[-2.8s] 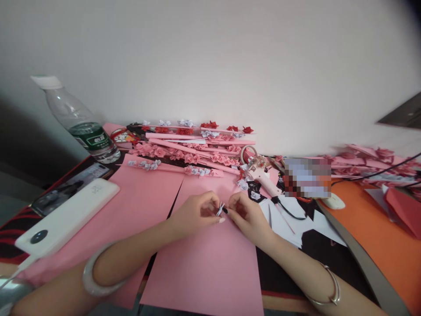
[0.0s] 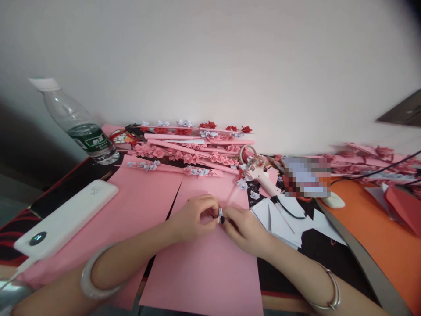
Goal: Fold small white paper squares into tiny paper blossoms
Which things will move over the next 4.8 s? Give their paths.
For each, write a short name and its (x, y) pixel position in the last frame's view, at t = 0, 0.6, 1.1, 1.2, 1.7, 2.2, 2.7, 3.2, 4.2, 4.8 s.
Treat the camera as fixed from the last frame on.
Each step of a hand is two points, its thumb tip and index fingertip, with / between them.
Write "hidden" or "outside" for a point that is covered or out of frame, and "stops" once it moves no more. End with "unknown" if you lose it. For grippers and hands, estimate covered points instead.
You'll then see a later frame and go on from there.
left hand: (213, 220)/(217, 220) (214, 215)/(217, 219) (215, 209)/(212, 219) (217, 210)/(215, 219) (220, 210)/(219, 220) (217, 218)/(217, 226) (219, 219)/(215, 225) (223, 220)/(216, 227) (222, 214)/(216, 221) (224, 214)/(216, 222)
right hand: (227, 223)/(226, 227) (228, 219)/(230, 225) (226, 213)/(222, 217) (225, 212)/(222, 219) (229, 211)/(226, 219) (221, 217)/(226, 223) (224, 219)/(228, 223) (225, 215)/(230, 227) (228, 214)/(217, 205) (227, 214)/(221, 216)

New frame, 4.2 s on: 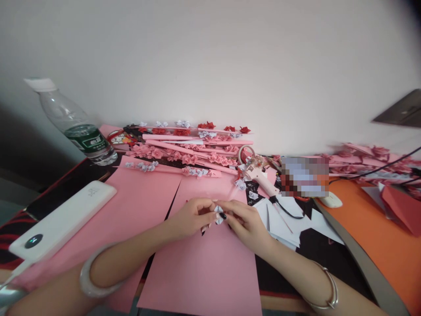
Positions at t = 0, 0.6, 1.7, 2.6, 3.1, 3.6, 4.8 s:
left hand: (220, 214)/(214, 221) (222, 215)/(214, 222) (223, 216)/(217, 234) (220, 223)/(213, 228) (213, 213)/(213, 222) (217, 206)/(220, 207) (216, 214)/(219, 212)
right hand: (226, 214)/(215, 205) (225, 215)/(220, 217) (227, 218)/(231, 228) (225, 220)/(223, 229) (223, 211)/(224, 224) stops

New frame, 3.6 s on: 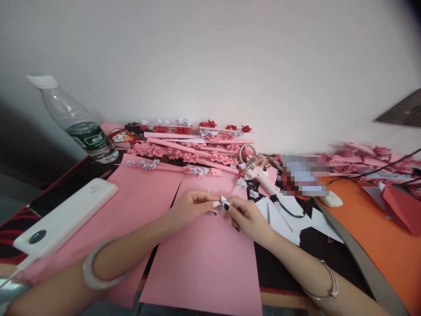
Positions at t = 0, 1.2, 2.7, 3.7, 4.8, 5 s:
left hand: (219, 204)/(221, 204) (218, 211)/(221, 210) (222, 215)/(223, 207) (222, 208)/(224, 208) (221, 205)/(222, 212) (219, 203)/(224, 205)
right hand: (226, 206)/(226, 216) (227, 212)/(227, 218) (228, 210)/(232, 219) (227, 214)/(220, 210) (227, 217)/(223, 212) (228, 211)/(222, 206)

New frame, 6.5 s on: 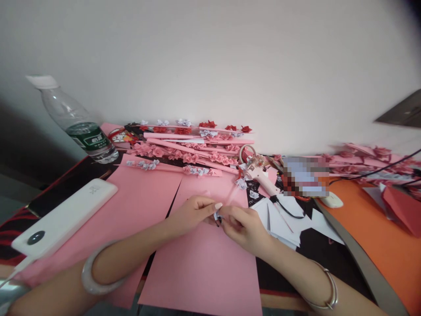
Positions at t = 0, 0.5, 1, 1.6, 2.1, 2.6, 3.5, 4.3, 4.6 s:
small white paper blossom: (217, 214) (219, 212) (217, 213) (218, 218) (214, 204) (211, 199) (206, 193) stops
pink hot glue gun: (261, 177) (261, 177) (261, 177) (261, 177) (261, 177) (258, 174) (264, 168) (245, 191) (244, 192)
left hand: (222, 205)/(222, 220) (221, 204)/(227, 215) (221, 205)/(217, 212) (223, 214)/(223, 219) (219, 209)/(220, 200) (215, 205)/(214, 199) (211, 199)/(210, 193) stops
right hand: (227, 222)/(219, 217) (227, 215)/(221, 209) (225, 216)/(221, 208) (226, 222)/(218, 218) (243, 199)/(236, 189) (263, 185)/(267, 173) (256, 178)/(258, 183) (242, 201)/(234, 189) (240, 201)/(233, 187)

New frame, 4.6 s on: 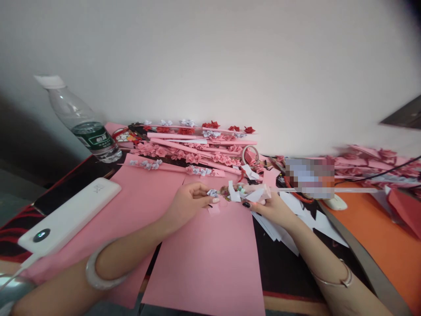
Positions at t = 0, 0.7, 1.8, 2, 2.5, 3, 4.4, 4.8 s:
small white paper blossom: (213, 193) (213, 194) (211, 191) (211, 192) (212, 192) (217, 202) (220, 207) (219, 203)
pink hot glue gun: (249, 193) (249, 193) (260, 175) (260, 171) (267, 171) (271, 175) stops
left hand: (218, 199)/(214, 194) (218, 199)/(214, 195) (216, 195)/(213, 193) (216, 195)/(212, 191) (217, 195)/(214, 192) (221, 209)/(219, 202) (224, 216)/(222, 208) (223, 208)/(221, 203)
right hand: (245, 202)/(238, 188) (245, 201)/(236, 187) (260, 184)/(259, 181) (265, 182)/(265, 170) (270, 180)/(275, 171) (234, 209)/(228, 196) (231, 212)/(226, 207) (233, 212)/(228, 202)

